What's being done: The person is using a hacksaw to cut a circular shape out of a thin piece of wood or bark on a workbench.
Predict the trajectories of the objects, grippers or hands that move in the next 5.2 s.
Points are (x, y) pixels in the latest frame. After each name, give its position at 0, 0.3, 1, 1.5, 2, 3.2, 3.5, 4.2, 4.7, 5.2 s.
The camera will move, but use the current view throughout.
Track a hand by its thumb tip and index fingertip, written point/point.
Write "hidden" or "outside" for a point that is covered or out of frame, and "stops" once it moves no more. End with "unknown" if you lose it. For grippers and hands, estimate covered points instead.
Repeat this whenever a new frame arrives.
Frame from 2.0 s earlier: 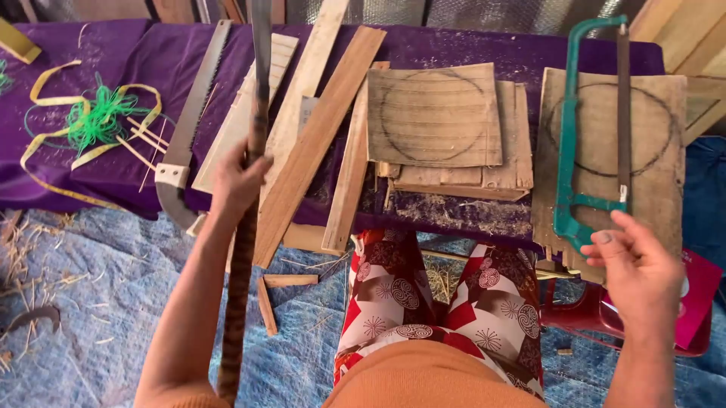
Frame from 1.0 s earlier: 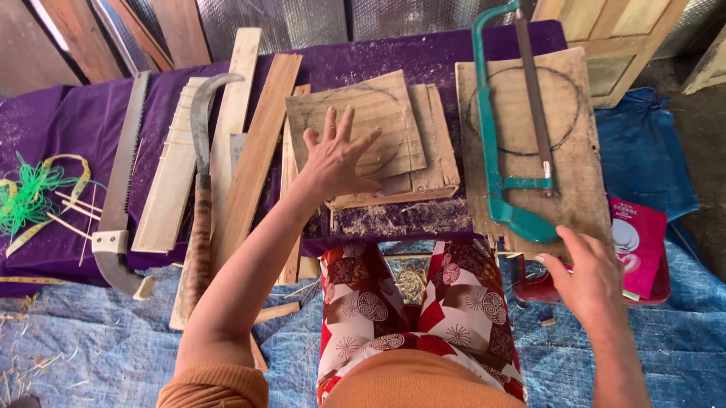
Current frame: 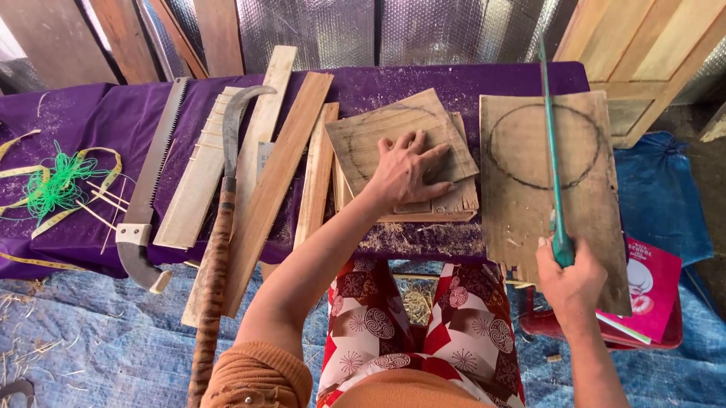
teal hacksaw: (552, 153) (549, 151) (534, 193) (520, 211) (518, 216) (498, 199) (495, 212) (498, 214) (489, 175) (492, 172)
small square wood sheet with drawn circle: (402, 147) (425, 155) (432, 158) (425, 158) (425, 161) (423, 164) (426, 172) (425, 177) stops
left hand: (450, 186)/(447, 144) (457, 210)/(467, 163) (469, 223)/(471, 151) (472, 131)/(468, 114) (459, 123)/(449, 110) (454, 130)/(445, 116) (456, 134)/(453, 117) (455, 139)/(450, 124) stops
right hand: (544, 243)/(552, 246) (534, 252)/(543, 253) (534, 319)/(534, 316) (526, 346)/(525, 344) (530, 352)/(531, 349) (506, 319)/(513, 315) (510, 340)/(518, 325) (515, 345)/(517, 337) (505, 295)/(503, 300) (507, 285)/(503, 288)

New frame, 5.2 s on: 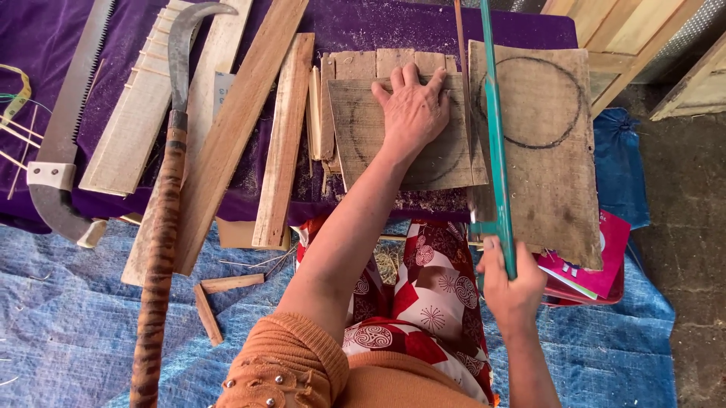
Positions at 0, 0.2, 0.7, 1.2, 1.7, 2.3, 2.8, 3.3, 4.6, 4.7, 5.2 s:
teal hacksaw: (495, 119) (496, 122) (497, 125) (498, 170) (493, 139) (488, 108) (491, 146) (495, 182) (494, 148) (496, 172) (487, 118)
right hand: (489, 245)/(483, 248) (488, 250)/(483, 253) (492, 252)/(486, 258) (489, 301)/(490, 304) (484, 268)/(484, 267) (482, 234)/(482, 241) (481, 274)/(484, 277) (484, 313)/(485, 312) (483, 281)/(484, 279) (485, 307)/(487, 303) (480, 246)/(482, 244)

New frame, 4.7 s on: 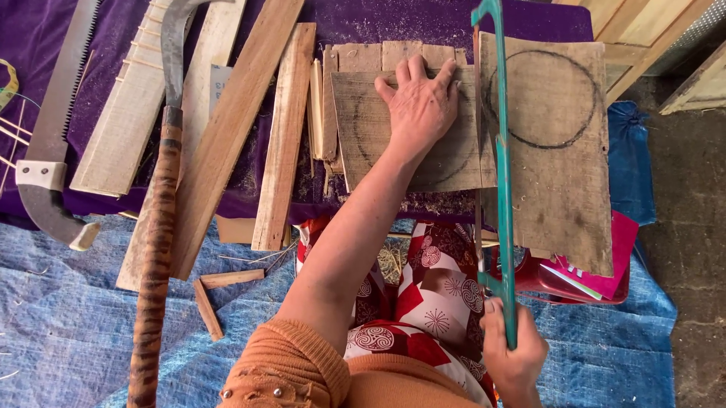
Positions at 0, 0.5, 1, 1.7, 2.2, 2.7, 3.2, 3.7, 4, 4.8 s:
teal hacksaw: (504, 170) (497, 113) (504, 129) (508, 201) (499, 120) (502, 129) (504, 178) (493, 112) (498, 114) (488, 123)
left hand: (455, 80)/(449, 70) (453, 76)/(446, 63) (452, 79)/(446, 62) (456, 79)/(450, 61) (450, 76)/(448, 61) (453, 78)/(447, 64) (455, 78)/(449, 62) (452, 77)/(447, 61) (451, 78)/(448, 52) (453, 75)/(445, 52)
right hand: (490, 309)/(492, 305) (487, 248)/(488, 246) (493, 264)/(491, 270) (493, 334)/(493, 334) (482, 253)/(482, 255) (488, 260)/(489, 263) (493, 319)/(492, 312) (480, 242)/(482, 240) (483, 243)/(483, 240) (478, 258)/(479, 254)

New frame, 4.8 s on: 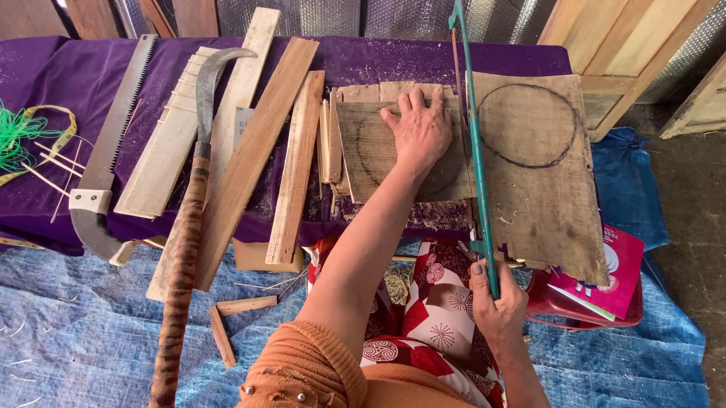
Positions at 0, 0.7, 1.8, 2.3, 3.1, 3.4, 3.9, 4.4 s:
teal hacksaw: (476, 147) (489, 177) (480, 130) (496, 219) (490, 189) (493, 193) (482, 148) (487, 183)
left hand: (444, 108)/(436, 89) (444, 111)/(439, 99) (437, 114)/(435, 97) (440, 116)/(439, 100) (439, 115)/(440, 101) (441, 115)/(440, 99) (447, 112)/(442, 100) (447, 113)/(442, 105)
right hand: (476, 270)/(478, 269) (487, 307)/(485, 308) (476, 248)/(478, 252) (487, 343)/(487, 348) (483, 318)/(485, 315) (485, 325)/(488, 323) (474, 272)/(479, 276) (478, 310)/(484, 307)

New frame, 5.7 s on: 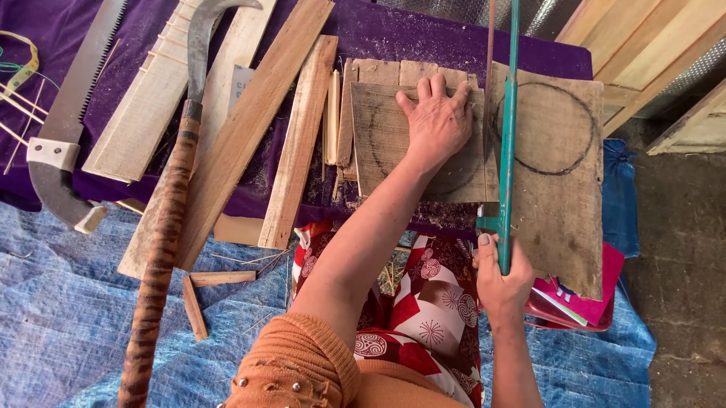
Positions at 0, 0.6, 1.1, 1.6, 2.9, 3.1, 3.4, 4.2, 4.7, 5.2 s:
teal hacksaw: (508, 116) (508, 224) (504, 125) (503, 233) (506, 140) (505, 111) (502, 184) (499, 128) (499, 239) (504, 101)
right hand: (483, 238)/(484, 243) (485, 348)/(481, 354) (480, 251)/(482, 255) (483, 354)/(479, 359) (485, 268)/(486, 270) (480, 236)/(483, 239) (478, 314)/(482, 313) (477, 254)/(477, 258) (475, 354)/(476, 358) (481, 221)/(481, 232)

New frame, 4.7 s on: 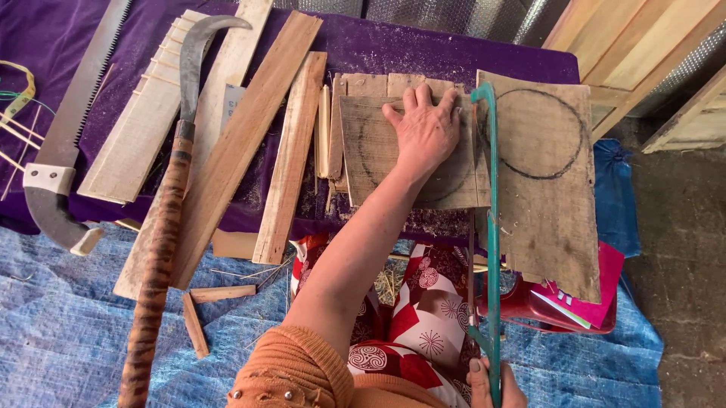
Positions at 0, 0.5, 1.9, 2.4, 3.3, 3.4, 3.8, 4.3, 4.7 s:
teal hacksaw: (492, 244) (486, 108) (495, 214) (485, 137) (491, 134) (491, 136) (498, 240) (489, 136) (494, 240)
right hand: (473, 360)/(475, 365) (471, 226)/(472, 237) (479, 340)/(481, 342) (472, 261)/(478, 267) (477, 261)/(479, 259) (473, 261)/(478, 263) (480, 362)/(480, 366) (472, 259)/(475, 262) (476, 369)/(475, 367)

